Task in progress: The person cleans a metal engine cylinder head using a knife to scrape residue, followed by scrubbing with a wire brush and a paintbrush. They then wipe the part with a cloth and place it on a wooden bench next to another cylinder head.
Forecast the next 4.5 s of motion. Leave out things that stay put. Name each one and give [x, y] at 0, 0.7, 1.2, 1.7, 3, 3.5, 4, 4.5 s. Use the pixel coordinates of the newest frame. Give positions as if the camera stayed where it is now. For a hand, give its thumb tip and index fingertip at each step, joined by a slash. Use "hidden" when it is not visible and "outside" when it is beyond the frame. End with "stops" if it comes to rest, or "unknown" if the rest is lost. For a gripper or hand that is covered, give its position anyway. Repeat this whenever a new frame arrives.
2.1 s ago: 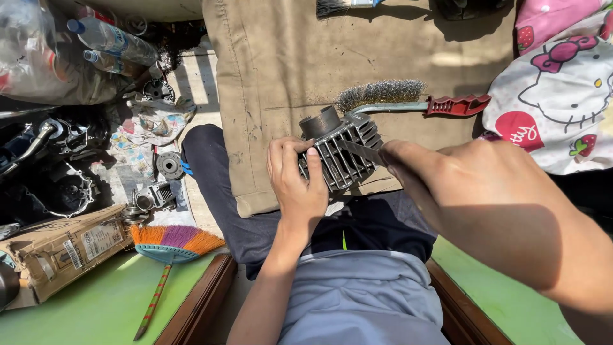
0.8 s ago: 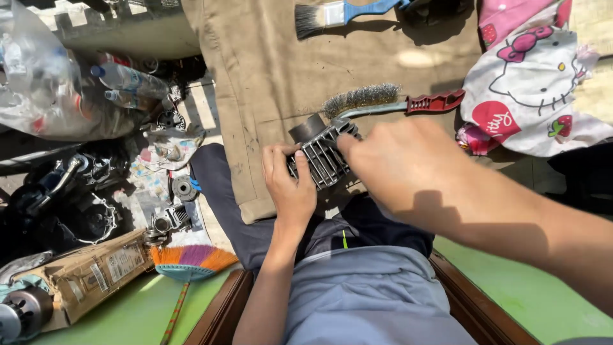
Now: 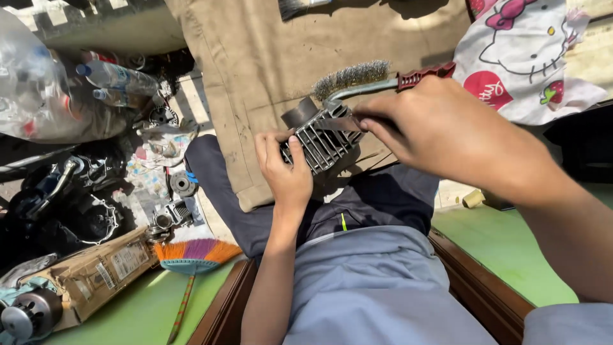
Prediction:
pink-handled knife: [351, 125] [345, 127] [341, 134] hidden [360, 125] [331, 159] [333, 142] [334, 125]
right hand: [366, 130]/[354, 116] [364, 138]/[357, 120] [389, 175]/[354, 123] [375, 139]/[363, 126] [409, 176]/[375, 127] [353, 194]/[331, 154] [349, 145]/[346, 132] [387, 155]/[356, 114]

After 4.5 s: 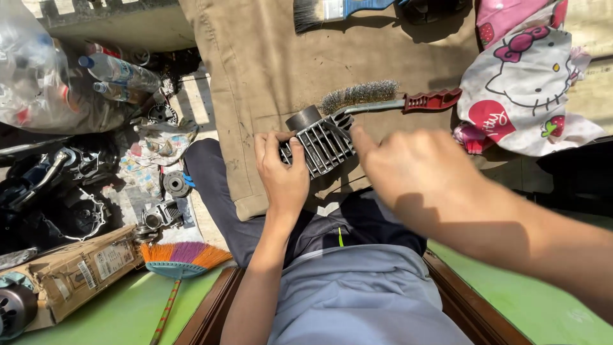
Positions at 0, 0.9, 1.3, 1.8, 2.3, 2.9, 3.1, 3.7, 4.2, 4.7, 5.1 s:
pink-handled knife: [345, 134] [363, 140] [362, 145] [328, 157] [336, 157] [330, 145] [325, 153] [323, 146] [326, 148] [329, 150] [327, 153]
right hand: [394, 168]/[366, 126] [379, 151]/[368, 132] [397, 170]/[379, 138] [372, 192]/[342, 147] [359, 218]/[332, 170] [378, 179]/[361, 148] [371, 198]/[345, 152] [360, 183]/[341, 146] [352, 174]/[344, 149] [381, 186]/[357, 142] [385, 190]/[347, 137]

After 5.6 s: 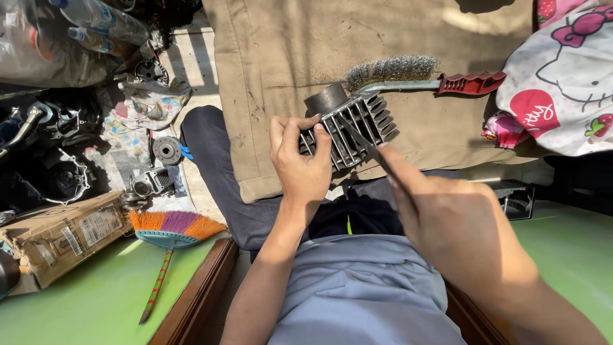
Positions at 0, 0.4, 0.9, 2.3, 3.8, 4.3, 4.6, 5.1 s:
finned metal engine cylinder: [348, 128] [336, 139] [346, 129] [340, 122] [344, 132] [335, 135] stops
pink-handled knife: [376, 155] [373, 147] [368, 137] [379, 136] [352, 158] [337, 166] [342, 153] [350, 131]
left hand: [317, 127]/[314, 124] [319, 131]/[315, 128] [318, 125]/[315, 123] [315, 122]/[311, 121] [312, 124]/[310, 121] [305, 129]/[302, 126] [310, 127]/[307, 124] [311, 127]/[308, 126]
right hand: [396, 190]/[387, 142] [415, 154]/[418, 145] [415, 189]/[389, 130] [403, 161]/[386, 131] [387, 199]/[362, 144] [368, 201]/[344, 154] [393, 131]/[402, 125] [391, 176]/[381, 143]

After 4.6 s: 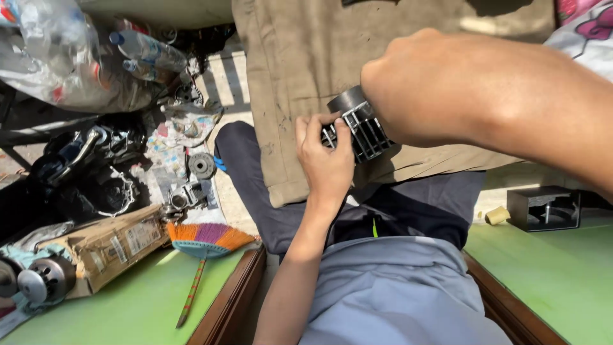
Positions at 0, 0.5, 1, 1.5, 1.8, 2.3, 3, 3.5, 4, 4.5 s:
finned metal engine cylinder: [358, 127] [361, 126] [364, 129] [367, 122] [348, 90] [320, 43] [307, 23] outside outside [269, 98]
pink-handled knife: [368, 138] [385, 116] [443, 50] [485, 30] [494, 38] [496, 36] [502, 37] [487, 45] [476, 43] [476, 43]
red-handled wire brush: [445, 85] [445, 85] [445, 85] [445, 85] [445, 85] [445, 85] [445, 85] [445, 85] [445, 85] [455, 62]
left hand: [340, 121]/[336, 119] [340, 121]/[337, 121] [333, 124]/[331, 123] [370, 164]/[317, 116] [311, 68]/[307, 83] [274, 45]/[307, 57] [284, 56]/[304, 38] outside [412, 8]/outside [300, 146]/[217, 80]
right hand: [420, 117]/[428, 112] [418, 160]/[408, 130] [456, 56]/[442, 62] [489, 54]/[501, 49] [493, 60]/[499, 55] [494, 59]/[500, 58] [497, 61]/[501, 54] [488, 64]/[494, 60] [463, 104]/[474, 77] [455, 84]/[467, 62]

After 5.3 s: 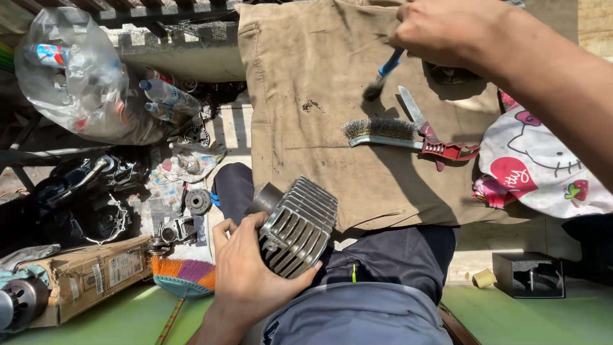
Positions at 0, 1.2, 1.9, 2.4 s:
finned metal engine cylinder: [295, 226] [269, 250] [265, 263] [260, 266]
blue-handled paintbrush: [387, 69] [331, 140] [252, 109] [251, 67]
left hand: [314, 267]/[266, 217] [283, 301]/[226, 249] [281, 308]/[224, 258] [276, 312]/[218, 266]
right hand: [411, 50]/[404, 49] [317, 112]/[317, 106] [258, 101]/[254, 87] [274, 58]/[273, 50]

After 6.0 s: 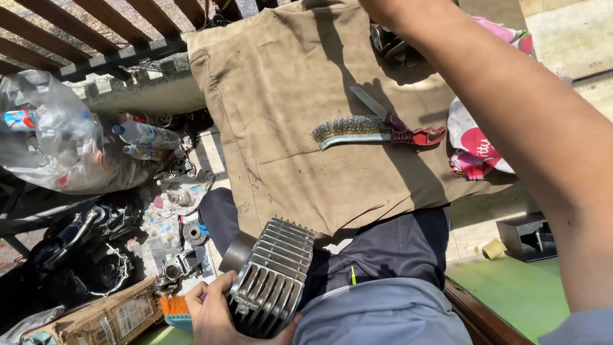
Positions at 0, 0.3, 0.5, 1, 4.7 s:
finned metal engine cylinder: [270, 276] [268, 263] [270, 267] [273, 270] [291, 195]
blue-handled paintbrush: hidden [326, 79] [311, 67] [256, 24] [361, 50]
left hand: [292, 314]/[233, 270] [294, 309]/[237, 263] [295, 305]/[238, 260] [294, 305]/[238, 257] [271, 200]/[257, 176]
right hand: [344, 39]/[344, 25] [336, 49]/[335, 37] unknown

